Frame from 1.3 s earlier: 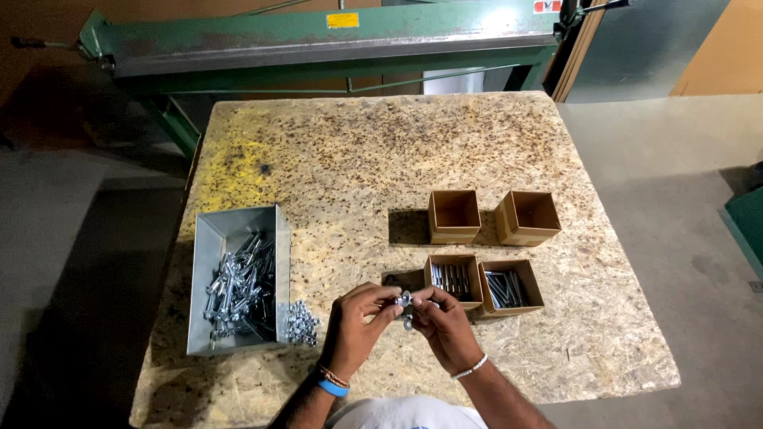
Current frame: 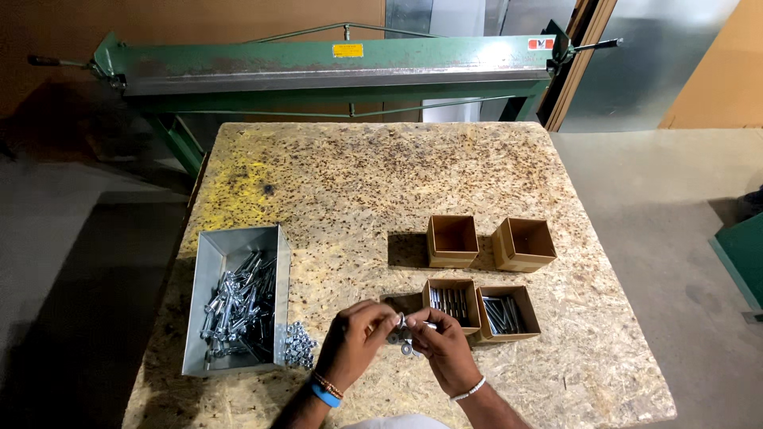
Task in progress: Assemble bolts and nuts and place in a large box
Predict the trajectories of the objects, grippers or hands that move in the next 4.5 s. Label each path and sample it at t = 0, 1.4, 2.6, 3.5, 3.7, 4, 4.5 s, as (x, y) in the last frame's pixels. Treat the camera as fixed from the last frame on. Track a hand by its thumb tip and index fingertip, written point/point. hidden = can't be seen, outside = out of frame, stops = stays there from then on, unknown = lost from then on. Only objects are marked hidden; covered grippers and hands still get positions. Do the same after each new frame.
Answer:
silver anchor bolt with nut: (412, 323) (391, 345) hidden hidden hidden hidden hidden
silver metal sleeve: hidden hidden hidden hidden hidden (436, 295) (401, 324)
left hand: (397, 320)/(395, 319) (383, 350)/(379, 349) (399, 305)/(391, 309) (447, 321)/(456, 310) (454, 313)/(462, 304) (441, 291)/(443, 278) (418, 329)/(416, 319)
right hand: (410, 324)/(410, 325) (395, 340)/(407, 355) (499, 301)/(504, 305) (501, 304)/(501, 315) (508, 303)/(507, 310) (523, 295)/(522, 298) (460, 319)/(468, 329)

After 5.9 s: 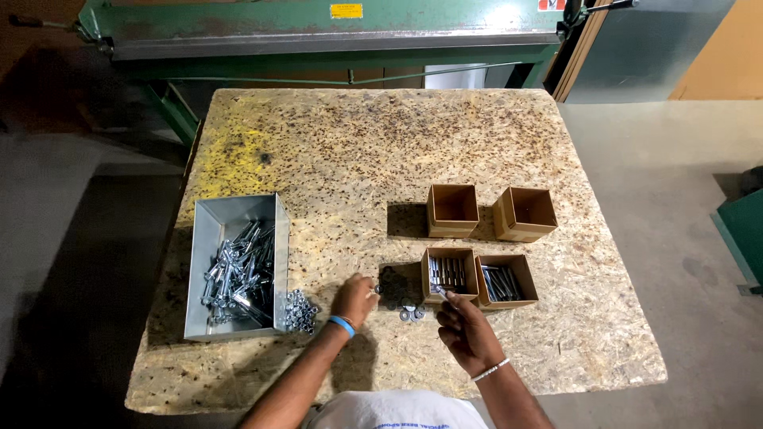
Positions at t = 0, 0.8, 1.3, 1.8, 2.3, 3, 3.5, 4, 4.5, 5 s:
silver threaded bolt: (446, 294) (414, 300) (400, 296) (402, 295) (408, 303) (414, 306) (410, 305) (407, 304) (388, 317) (304, 286)
flat metal washer: hidden (406, 292) (392, 287) (396, 289) (394, 299) (396, 302) (393, 303) (389, 303) hidden hidden
left hand: (377, 295)/(376, 288) (398, 288)/(401, 286) (334, 308)/(339, 293) (307, 300)/(313, 298) (387, 303)/(391, 292) (393, 305)/(395, 297) (386, 306)/(386, 279) (380, 298)/(384, 293) (365, 321)/(368, 327) (297, 289)/(300, 293)
right hand: (447, 296)/(456, 306) (420, 299)/(428, 309) (403, 289)/(413, 311) (407, 293)/(418, 306) (412, 301)/(412, 310) (415, 308)/(417, 312) (412, 304)/(411, 309) (409, 303)/(414, 310) (396, 310)/(406, 316) (387, 304)/(380, 293)

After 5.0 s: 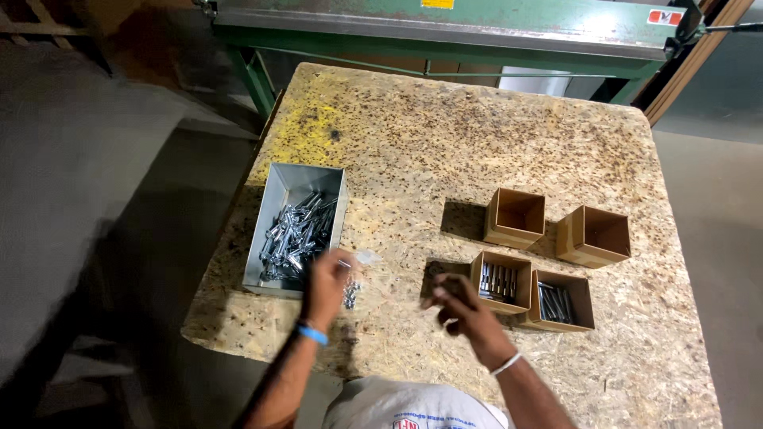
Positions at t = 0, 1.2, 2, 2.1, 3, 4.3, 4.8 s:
silver threaded bolt: hidden hidden (615, 314) (599, 309) (480, 313) (515, 319) (466, 308)
silver metal sleeve: hidden hidden hidden (505, 281) (454, 305) hidden hidden
left hand: (354, 261)/(356, 265) (497, 291)/(490, 288) (496, 283)/(514, 271) (508, 277)/(511, 264) (471, 316)/(473, 307) (429, 297)/(425, 292) (453, 300)/(455, 299)
right hand: (440, 294)/(433, 282) (555, 293)/(554, 301) (607, 325)/(596, 313) (594, 320)/(586, 307) (490, 313)/(497, 320) (517, 315)/(526, 331) (467, 305)/(476, 321)

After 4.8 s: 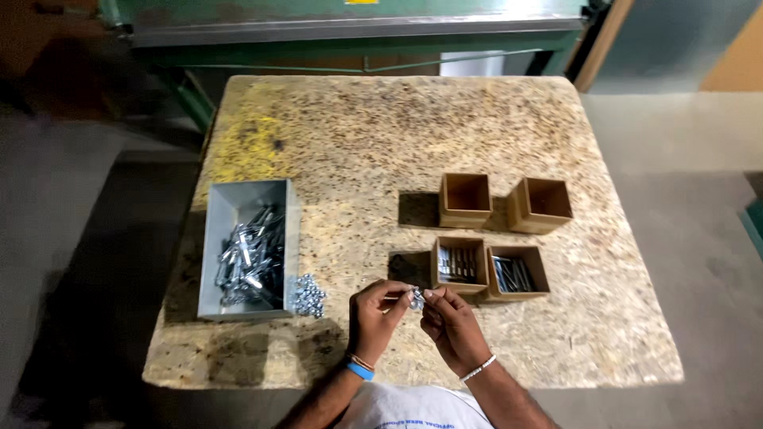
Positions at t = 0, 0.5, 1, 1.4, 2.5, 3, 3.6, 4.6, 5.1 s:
silver threaded bolt: (426, 297) (411, 291) (412, 294) (409, 294) (396, 293) (400, 293) (402, 295) (399, 298) (385, 306)
flat metal washer: (416, 293) (404, 282) (406, 285) (403, 286) (390, 291) (388, 292) (386, 294) (382, 297) hidden
left hand: (410, 292)/(412, 291) (348, 299)/(352, 288) (319, 292)/(318, 293) (317, 296)/(322, 290) (384, 297)/(375, 294) (379, 296)/(379, 281) (380, 299)/(381, 290) (357, 310)/(375, 293) (361, 303)/(355, 321)
right hand: (427, 294)/(437, 308) (412, 282)/(409, 286) (412, 286)/(413, 293) (411, 287)/(417, 297) (397, 293)/(402, 301) (395, 293)/(402, 299) (397, 296)/(402, 301) (389, 299)/(395, 302) (375, 309)/(382, 312)

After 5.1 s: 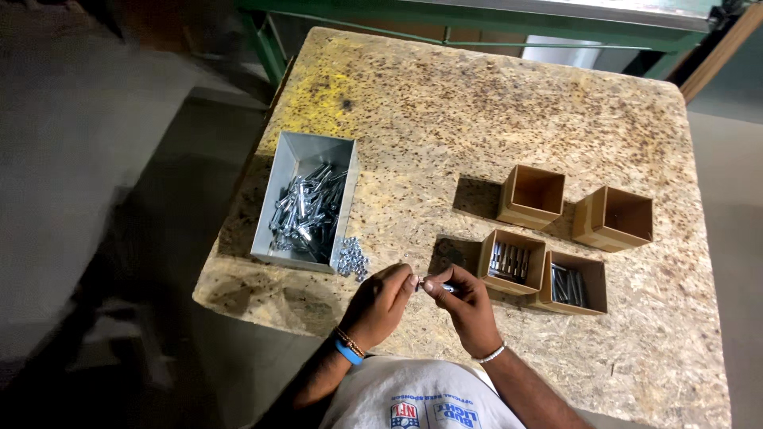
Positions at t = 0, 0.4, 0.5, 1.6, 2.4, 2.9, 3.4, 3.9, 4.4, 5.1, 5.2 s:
silver threaded bolt: (436, 286) (394, 273) (350, 239) hidden hidden hidden hidden hidden hidden hidden hidden
silver threaded bolt: hidden hidden hidden hidden hidden (612, 279) (525, 284) (484, 292) (494, 289) (498, 305) (486, 300)
silver metal sleeve: hidden hidden hidden hidden hidden hidden (470, 264) (461, 283) hidden hidden hidden
left hand: (414, 277)/(403, 293) (368, 266)/(370, 274) (327, 243)/(332, 250) (428, 275)/(432, 269) (513, 271)/(508, 274) (503, 269)/(513, 263) (489, 274)/(488, 260) (479, 293)/(485, 277) (476, 286)/(460, 282) (458, 281)/(460, 278) (468, 273)/(469, 271)
right hand: (425, 286)/(431, 291) (419, 270)/(414, 280) (430, 265)/(427, 269) (561, 280)/(561, 282) (565, 278)/(564, 280) (620, 279)/(614, 275) (525, 278)/(526, 282) (504, 276)/(475, 283) (503, 299)/(495, 292) (498, 300)/(497, 307) (488, 297)/(487, 303)

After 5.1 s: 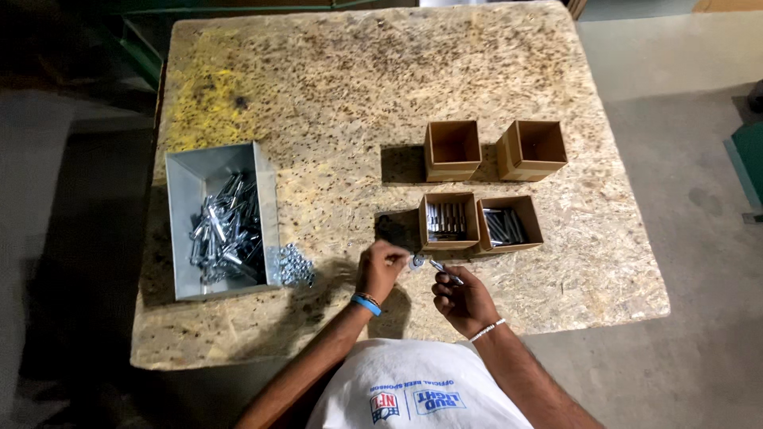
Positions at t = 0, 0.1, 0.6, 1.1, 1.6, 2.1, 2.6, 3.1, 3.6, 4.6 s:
silver threaded bolt: (446, 272) (434, 270) (397, 257) (404, 254) (405, 259) (401, 264) (402, 265) (403, 262) (401, 260) (364, 279)
flat metal washer: (415, 261) (415, 261) (390, 251) (400, 251) (396, 260) (390, 264) (391, 264) hidden hidden hidden
left hand: (405, 258)/(406, 255) (409, 251)/(410, 248) (381, 268)/(380, 255) (312, 256)/(312, 257) (375, 268)/(378, 251) (377, 273)/(382, 259) (382, 270)/(380, 263) (377, 273)/(394, 265) (370, 265)/(390, 263) (351, 292)/(350, 282)
right hand: (445, 267)/(446, 274) (435, 268)/(435, 274) (398, 253)/(401, 262) (406, 255)/(411, 263) (413, 257)/(415, 260) (407, 262)/(410, 264) (410, 262)/(412, 264) (409, 259)/(413, 260) (408, 258)/(411, 259) (364, 275)/(368, 278)

